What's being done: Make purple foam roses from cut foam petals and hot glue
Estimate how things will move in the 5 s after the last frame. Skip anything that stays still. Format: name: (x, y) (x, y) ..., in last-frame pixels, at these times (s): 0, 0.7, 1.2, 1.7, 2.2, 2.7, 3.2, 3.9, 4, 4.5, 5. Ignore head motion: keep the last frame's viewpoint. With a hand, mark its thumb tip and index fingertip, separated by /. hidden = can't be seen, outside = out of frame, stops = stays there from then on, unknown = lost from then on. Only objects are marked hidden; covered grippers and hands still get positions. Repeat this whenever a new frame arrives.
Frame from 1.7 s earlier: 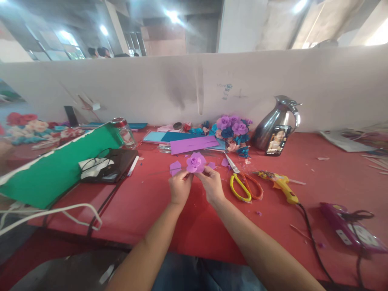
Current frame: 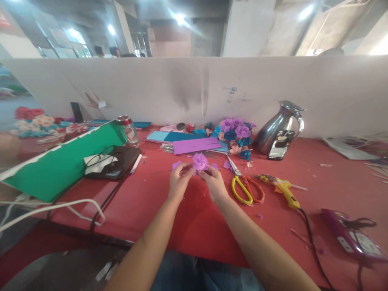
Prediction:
left hand: (195, 169)/(193, 166) (200, 173)/(202, 176) (198, 171)/(199, 173) (199, 171)/(200, 171) (192, 172)/(196, 172) (192, 170)/(195, 170) (195, 171)/(197, 171) (199, 173)/(201, 176) (199, 174)/(201, 175) (198, 172)/(200, 173) (201, 174)/(204, 176)
right hand: (198, 171)/(198, 170) (202, 170)/(203, 170) (208, 167)/(206, 165) (207, 165)/(208, 167) (206, 166)/(206, 167) (207, 166)/(207, 166) (202, 171)/(206, 168) (202, 168)/(205, 170) (202, 168)/(205, 170) (201, 170)/(204, 169) (201, 169)/(200, 170)

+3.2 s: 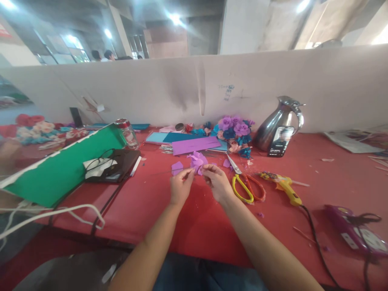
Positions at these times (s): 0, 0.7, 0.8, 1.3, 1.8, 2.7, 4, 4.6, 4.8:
purple foam rose: (198, 162) (199, 164) (199, 164) (199, 163) (200, 163) (198, 163) (191, 169) stops
left hand: (194, 171)/(196, 171) (198, 174)/(200, 176) (198, 174)/(201, 175) (196, 172)/(200, 173) (200, 175)/(203, 176) (190, 170)/(192, 168) (190, 171)/(191, 168) stops
right hand: (201, 172)/(205, 168) (200, 169)/(203, 170) (201, 168)/(204, 170) (200, 171)/(203, 169) (200, 169)/(199, 171) (197, 171)/(195, 172) (198, 171)/(200, 173) stops

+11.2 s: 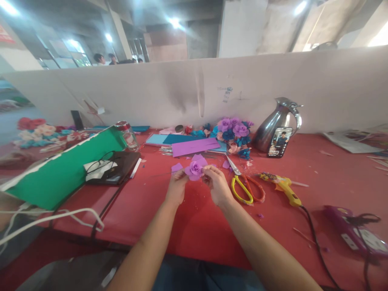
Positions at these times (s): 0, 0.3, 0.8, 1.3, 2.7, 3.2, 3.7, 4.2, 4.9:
purple foam rose: (195, 169) (197, 173) (196, 173) (195, 172) (198, 169) (198, 170) (198, 170) (195, 175) (192, 178)
left hand: (194, 175)/(193, 170) (195, 176)/(194, 171) (197, 177)/(196, 170) (195, 176)/(194, 170) (190, 173)/(187, 177) (189, 173)/(189, 176) (191, 172)/(192, 175) (185, 177)/(187, 181) (184, 178)/(185, 182)
right hand: (203, 170)/(205, 174) (206, 167)/(205, 171) (203, 168)/(202, 171) (203, 169)/(204, 172) (202, 178)/(199, 178) (202, 178)/(201, 181) (202, 178)/(201, 180) (201, 182)/(199, 184) (198, 183)/(196, 185)

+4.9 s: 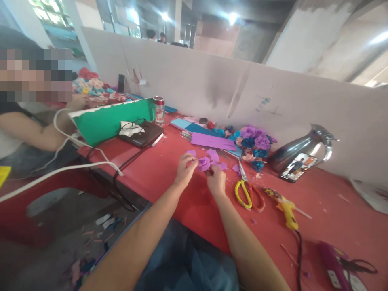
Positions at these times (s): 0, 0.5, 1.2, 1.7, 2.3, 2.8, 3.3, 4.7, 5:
left hand: (198, 161)/(198, 164) (199, 160)/(197, 165) (200, 161)/(198, 164) (198, 162)/(198, 158) (195, 158)/(195, 161) (194, 156)/(194, 160) (196, 158)/(197, 162) (206, 166)/(206, 164) (205, 166)/(206, 164)

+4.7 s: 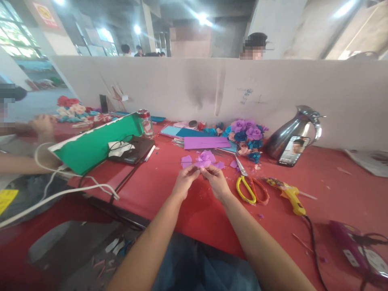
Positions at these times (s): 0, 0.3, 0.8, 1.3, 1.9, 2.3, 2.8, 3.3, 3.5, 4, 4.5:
purple foam rose: (203, 162) (201, 166) (200, 167) (193, 163) (195, 165) (195, 164) (196, 165) (196, 164) (196, 164) (200, 165) (200, 166)
left hand: (202, 171)/(202, 169) (201, 172)/(201, 169) (200, 171)/(201, 170) (191, 169)/(192, 172) (195, 170)/(194, 168) (195, 171)/(195, 168) (195, 170)/(196, 169) (197, 170)/(197, 166) (198, 169)/(198, 167) (202, 170)/(202, 168) (201, 170)/(202, 168)
right hand: (202, 169)/(201, 172) (202, 172)/(202, 177) (201, 173)/(201, 175) (202, 175)/(200, 172) (199, 172)/(198, 175) (203, 169)/(199, 175) (205, 170)/(202, 175) (207, 166)/(208, 172) stops

